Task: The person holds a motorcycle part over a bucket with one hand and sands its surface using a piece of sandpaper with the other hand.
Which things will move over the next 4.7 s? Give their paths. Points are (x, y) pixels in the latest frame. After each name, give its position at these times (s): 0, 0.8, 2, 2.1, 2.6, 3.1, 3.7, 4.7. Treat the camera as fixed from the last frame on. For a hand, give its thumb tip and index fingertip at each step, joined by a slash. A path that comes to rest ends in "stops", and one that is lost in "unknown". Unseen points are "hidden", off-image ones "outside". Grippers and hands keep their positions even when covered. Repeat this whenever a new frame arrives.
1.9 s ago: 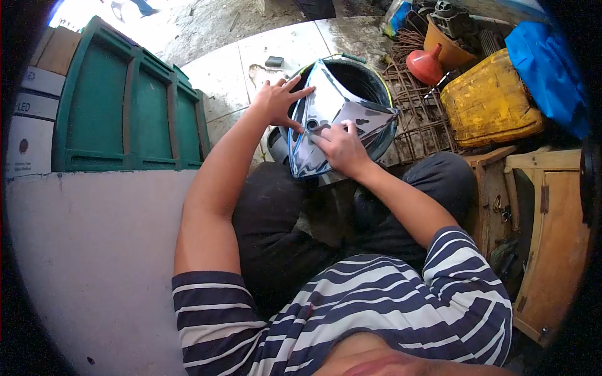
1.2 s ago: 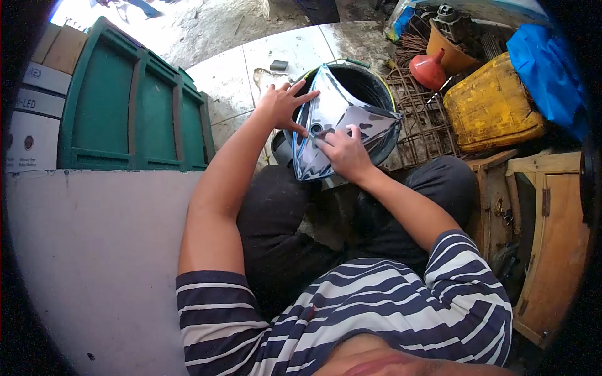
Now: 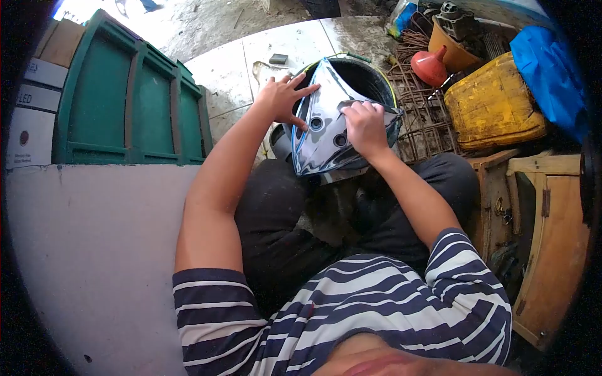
small piece of grey sandpaper: (345, 105) (329, 127) (333, 121) (325, 129) (342, 107) (325, 132) (333, 117) (341, 109)
right hand: (347, 117)/(344, 116) (333, 135)/(329, 132) (337, 132)/(331, 129) (333, 137)/(327, 135) (343, 120)/(339, 119) (330, 139)/(326, 136) (338, 129)/(336, 129) (342, 122)/(336, 119)

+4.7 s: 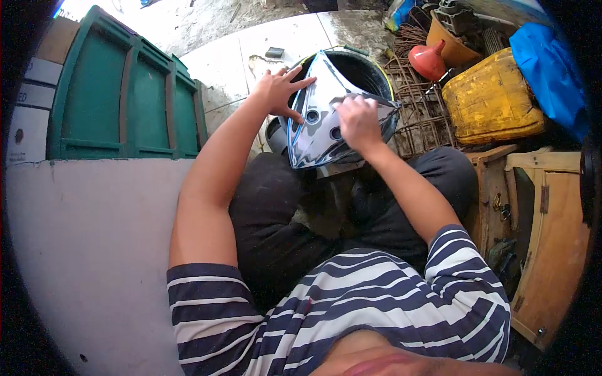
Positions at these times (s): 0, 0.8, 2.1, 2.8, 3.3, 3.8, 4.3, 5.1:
small piece of grey sandpaper: (338, 102) (320, 125) (337, 101) (339, 99) (318, 124) (331, 105) (331, 107) (317, 123)
right hand: (338, 115)/(333, 112) (326, 132)/(323, 130) (340, 112)/(335, 110) (342, 111)/(336, 108) (326, 132)/(321, 130) (336, 117)/(330, 113) (333, 121)/(326, 116) (328, 130)/(317, 122)

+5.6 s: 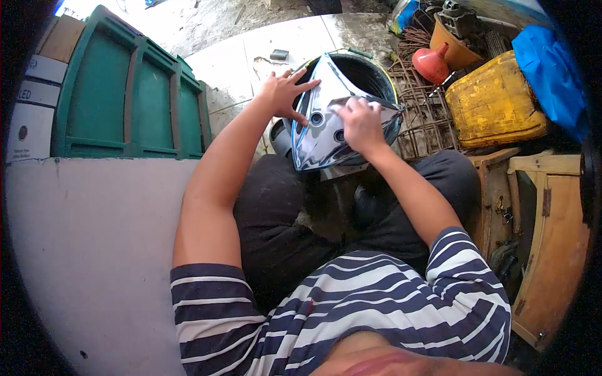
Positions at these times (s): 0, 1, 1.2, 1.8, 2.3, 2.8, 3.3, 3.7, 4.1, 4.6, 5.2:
small piece of grey sandpaper: (340, 104) (333, 109) (327, 117) (340, 103) (327, 118) (338, 105) (333, 111) (347, 98) (342, 102) (322, 124) (331, 115)
right hand: (343, 117)/(333, 110) (339, 123)/(328, 116) (335, 128)/(325, 121) (345, 117)/(335, 108) (334, 131)/(325, 122) (341, 122)/(331, 114) (339, 122)/(331, 116) (352, 108)/(344, 103) (345, 115)/(339, 109) (332, 132)/(325, 127) (337, 127)/(335, 125)

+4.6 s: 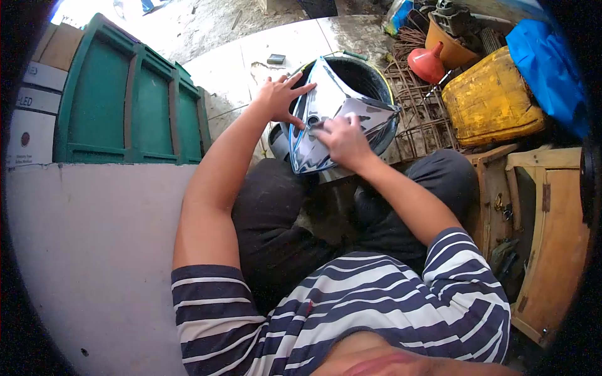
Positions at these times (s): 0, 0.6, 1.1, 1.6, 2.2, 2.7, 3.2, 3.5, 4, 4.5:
small piece of grey sandpaper: (319, 127) (328, 118) (323, 121) (337, 105) (323, 120) (339, 104) (318, 128) (322, 121) (324, 119) (332, 109)
right hand: (328, 134)/(322, 130) (334, 129)/(332, 127) (330, 131)/(323, 126) (342, 118)/(333, 112) (330, 131)/(321, 128) (341, 117)/(332, 111) (325, 140)/(316, 135) (330, 133)/(321, 126) (331, 130)/(321, 123) (337, 124)/(328, 116)

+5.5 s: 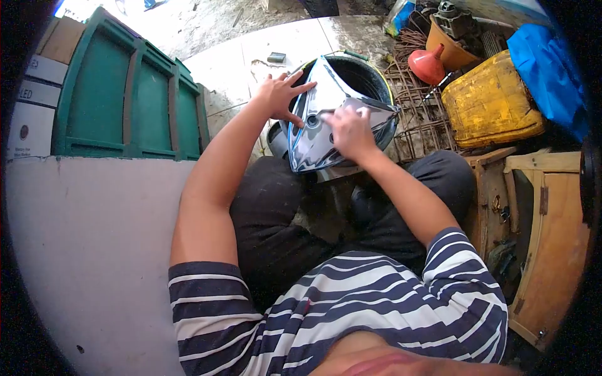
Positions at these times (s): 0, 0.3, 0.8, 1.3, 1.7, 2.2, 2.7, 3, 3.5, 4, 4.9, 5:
small piece of grey sandpaper: (326, 113) (318, 125) (334, 106) (314, 130) (319, 124) (329, 113) (321, 119) (315, 130) (337, 104) (316, 127) (334, 106) (319, 124)
right hand: (332, 126)/(323, 119) (325, 137)/(316, 132) (338, 120)/(329, 115) (322, 140)/(311, 135) (327, 134)/(316, 127) (334, 126)/(324, 117) (330, 132)/(318, 123) (323, 141)/(313, 132) (342, 117)/(332, 106) (325, 138)/(314, 132) (338, 121)/(329, 115) (330, 131)/(321, 126)

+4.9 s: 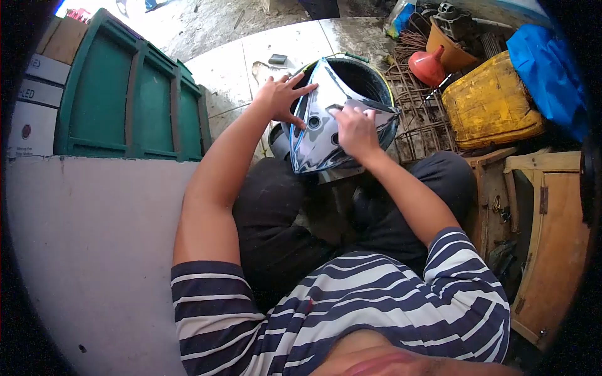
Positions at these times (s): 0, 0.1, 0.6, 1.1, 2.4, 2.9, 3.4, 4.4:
small piece of grey sandpaper: (335, 108) (320, 125) (329, 113) (328, 116) (330, 117) (333, 114) (333, 112) (338, 109)
right hand: (339, 122)/(331, 116) (332, 133)/(322, 127) (336, 124)/(327, 117) (335, 127)/(326, 121) (334, 128)/(327, 124) (337, 123)/(329, 120) (337, 123)/(332, 119) (342, 121)/(337, 116)

